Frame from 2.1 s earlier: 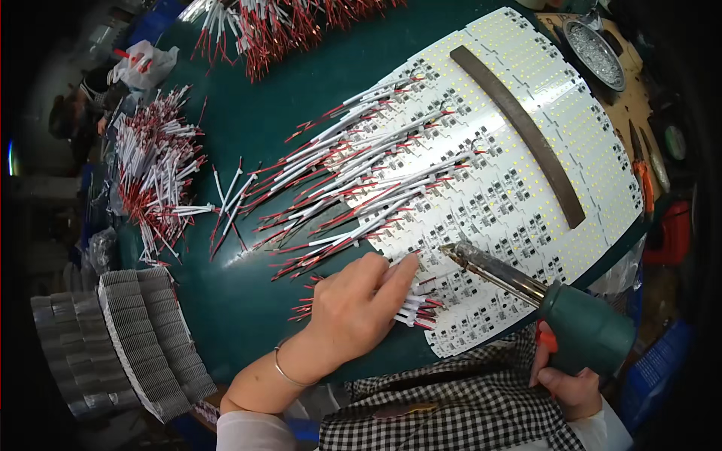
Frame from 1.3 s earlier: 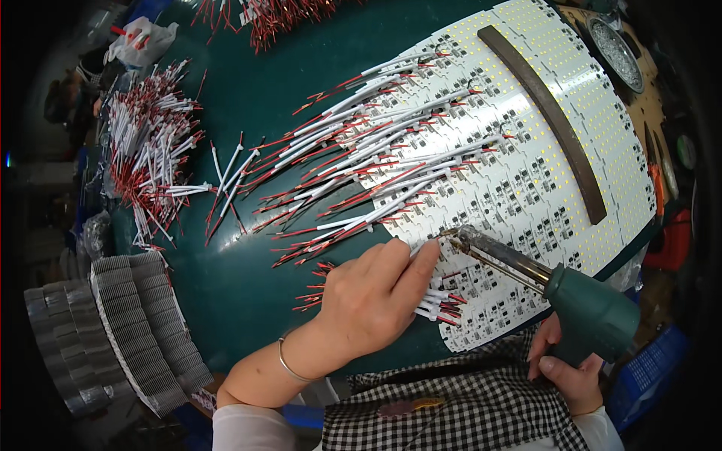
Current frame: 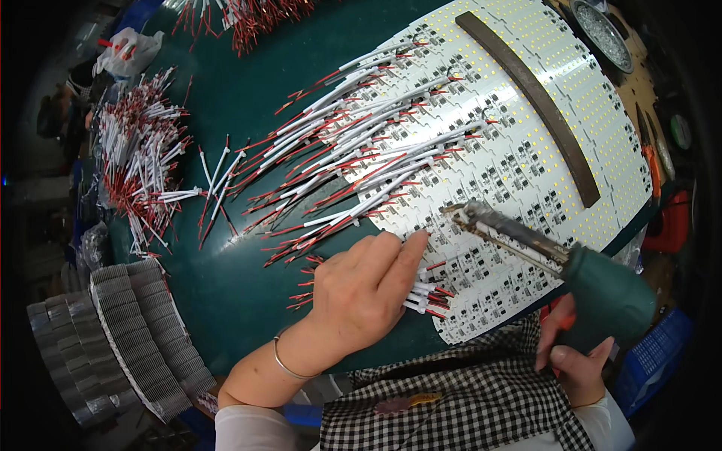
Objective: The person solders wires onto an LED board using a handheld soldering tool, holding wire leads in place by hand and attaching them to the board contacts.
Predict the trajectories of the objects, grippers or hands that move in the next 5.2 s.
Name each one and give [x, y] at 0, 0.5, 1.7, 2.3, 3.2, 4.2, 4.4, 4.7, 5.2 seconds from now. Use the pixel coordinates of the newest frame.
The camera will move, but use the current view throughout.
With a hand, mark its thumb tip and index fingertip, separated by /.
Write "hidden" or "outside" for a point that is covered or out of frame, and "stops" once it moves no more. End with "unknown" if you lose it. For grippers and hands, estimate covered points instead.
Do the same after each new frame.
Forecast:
green soldering gun: [579, 268] [579, 289] [591, 281] [636, 270] [582, 277] [592, 260] [592, 269] [576, 289] [563, 290]
small bunch of red and white wires: [381, 290] [374, 285] [383, 290] [358, 270] [387, 282] [386, 279] stops
left hand: [393, 274]/[421, 233] [394, 268]/[420, 237] [403, 269]/[419, 243] [379, 248]/[403, 190] [401, 251]/[430, 223] [404, 258]/[427, 222] [403, 253]/[427, 220] [410, 255]/[430, 229] [411, 251]/[433, 232]
right hand: [548, 353]/[558, 307] [555, 365]/[558, 314] [562, 360]/[567, 299] [596, 358]/[600, 299] [558, 357]/[567, 300] [562, 349]/[567, 289] [563, 356]/[566, 296] [557, 362]/[564, 307] [541, 359]/[556, 324]

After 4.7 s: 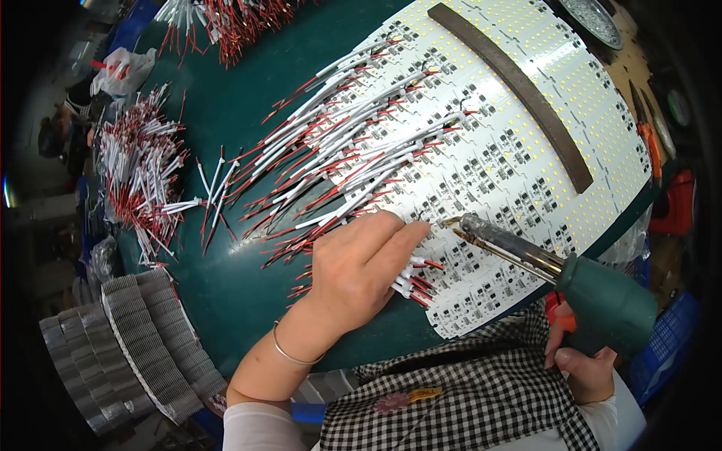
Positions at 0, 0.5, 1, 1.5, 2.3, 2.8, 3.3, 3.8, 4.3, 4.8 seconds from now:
green soldering gun: [575, 278] [562, 281] [604, 260] [612, 256] [595, 256] [592, 251] [581, 251] [571, 253] [600, 252] [584, 272]
small bunch of red and white wires: [375, 277] [374, 276] [374, 272] [357, 249] [380, 265] [388, 262] stops
left hand: [402, 251]/[418, 225] [402, 246]/[421, 227] [402, 249]/[421, 229] [397, 225]/[394, 213] [398, 231]/[428, 197] [406, 234]/[432, 196] [409, 239]/[431, 202] [410, 240]/[431, 203] [409, 237]/[433, 201] [406, 244]/[437, 207]
right hand: [556, 356]/[564, 297] [540, 352]/[557, 316] [575, 350]/[576, 286] [583, 343]/[589, 279] [574, 339]/[588, 277] [568, 339]/[577, 279] [562, 335]/[571, 275] [551, 333]/[560, 287] [576, 337]/[576, 280] [564, 349]/[574, 287]

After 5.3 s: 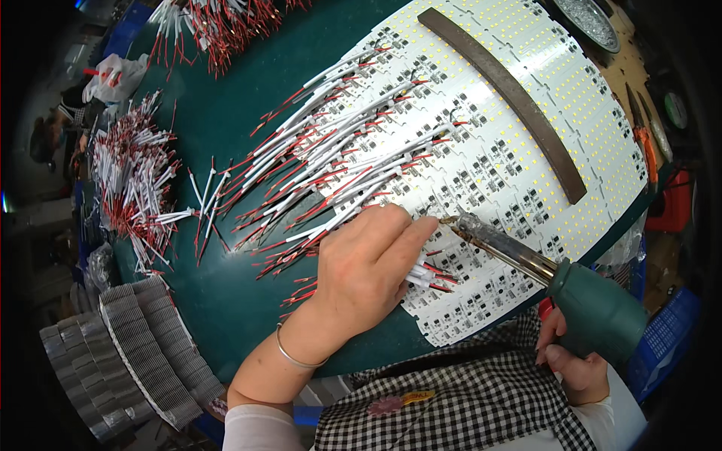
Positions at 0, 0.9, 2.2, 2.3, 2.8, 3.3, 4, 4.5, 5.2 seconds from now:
green soldering gun: [565, 284] [611, 260] [570, 258] [569, 259] [590, 253] [581, 278] [606, 264] [629, 265] [607, 255]
small bunch of red and white wires: [378, 276] [368, 246] [394, 272] [393, 272] [393, 270] [391, 268] [392, 272] [384, 238] [392, 255]
left hand: [403, 250]/[427, 220] [414, 221]/[405, 216] [409, 250]/[432, 206] [409, 251]/[432, 206] [409, 245]/[431, 205] [405, 244]/[439, 212] [412, 244]/[442, 213] [403, 213]/[429, 150] [417, 223]/[445, 183]
right hand: [543, 348]/[559, 314] [585, 348]/[594, 282] [552, 339]/[560, 290] [550, 334]/[563, 298] [568, 341]/[567, 282] [563, 349]/[571, 296] [575, 344]/[580, 282] [600, 347]/[610, 280] [583, 339]/[588, 278]

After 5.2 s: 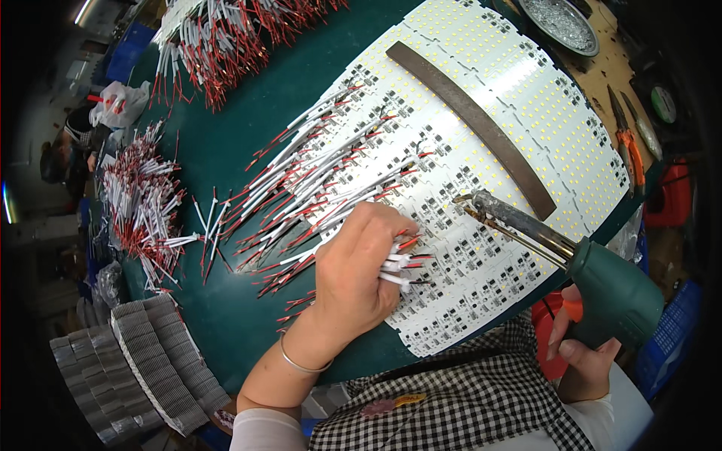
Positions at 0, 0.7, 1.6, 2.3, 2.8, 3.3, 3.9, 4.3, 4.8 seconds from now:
green soldering gun: [584, 264] [578, 272] [559, 265] [599, 260] [566, 291] [551, 295] [656, 263] [610, 258] [585, 263]
small bunch of red and white wires: [369, 274] [375, 288] [381, 285] [380, 283] [380, 282] [381, 286] [384, 282] [369, 257] [390, 264]
left hand: [393, 244]/[412, 210] [389, 257]/[421, 220] [402, 255]/[415, 219] [401, 253]/[417, 218] [399, 255]/[426, 228] [406, 252]/[423, 228] [408, 256]/[426, 226] [381, 236]/[396, 178] [404, 239]/[431, 207]
right hand: [560, 347]/[568, 287] [555, 351]/[572, 287] [537, 344]/[549, 297] [571, 351]/[570, 287] [550, 366]/[556, 313] [525, 358]/[544, 329] [605, 351]/[627, 280] [583, 343]/[584, 281] [568, 346]/[574, 285]

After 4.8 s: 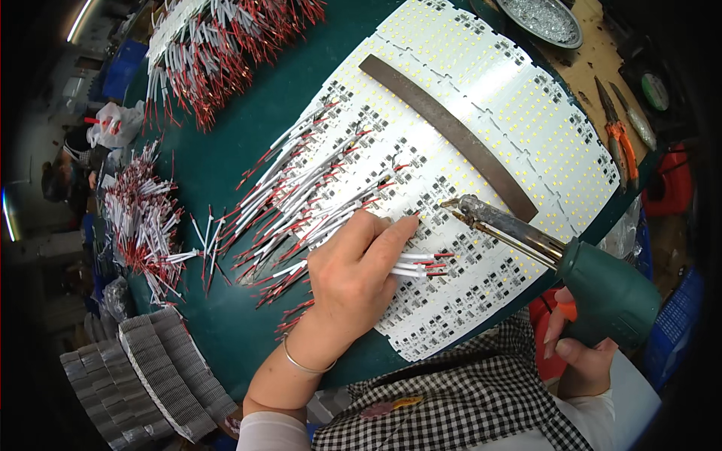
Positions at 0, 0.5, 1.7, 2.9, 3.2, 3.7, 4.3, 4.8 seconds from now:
green soldering gun: [574, 264] [559, 261] [588, 270] [559, 283] [568, 281] [634, 258] [602, 250] [596, 250]
small bunch of red and white wires: [375, 274] [376, 279] [375, 280] [376, 277] [377, 276] [374, 272] [373, 258] [373, 264]
left hand: [389, 249]/[411, 218] [393, 251]/[412, 220] [390, 253]/[414, 224] [406, 247]/[420, 225] [407, 247]/[420, 225] [394, 256]/[422, 230] [372, 239]/[421, 181] [387, 243]/[423, 195]
right hand: [557, 349]/[564, 286] [544, 340]/[553, 281] [561, 350]/[566, 294] [534, 356]/[544, 308] [541, 358]/[550, 304] [591, 344]/[616, 271] [579, 335]/[586, 268] [571, 335]/[577, 267]

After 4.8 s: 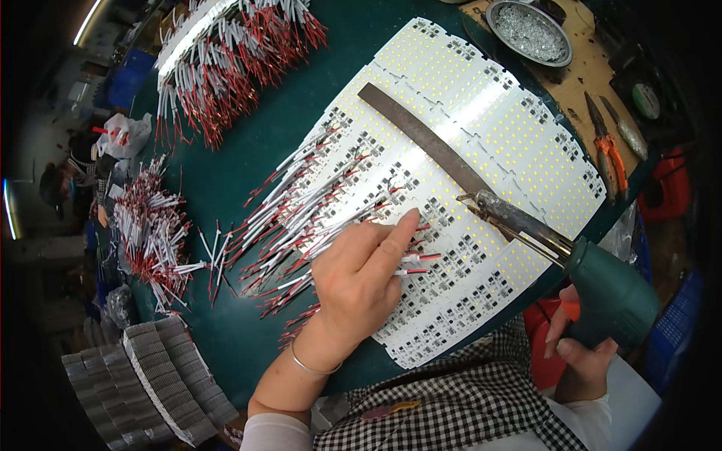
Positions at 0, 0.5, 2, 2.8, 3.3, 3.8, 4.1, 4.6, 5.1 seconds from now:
green soldering gun: [582, 263] [568, 264] [585, 266] [559, 286] [562, 288] [585, 274] [631, 253] [625, 305] [536, 339]
small bunch of red and white wires: [369, 278] [372, 281] [373, 279] [371, 275] [374, 278] [369, 286] [422, 407] outside [341, 355]
left hand: [383, 259]/[414, 216] [393, 253]/[420, 222] [399, 247]/[420, 217] [390, 252]/[425, 229] [412, 247]/[428, 226] [390, 255]/[427, 229] [511, 432]/[559, 398] outside [352, 348]/[354, 314]
right hand: [558, 344]/[564, 279] [549, 346]/[555, 290] [558, 350]/[562, 285] [535, 357]/[545, 303] [525, 366]/[539, 309] [561, 354]/[573, 284] [588, 344]/[614, 271] [567, 390]/[609, 305] [509, 409]/[536, 342]

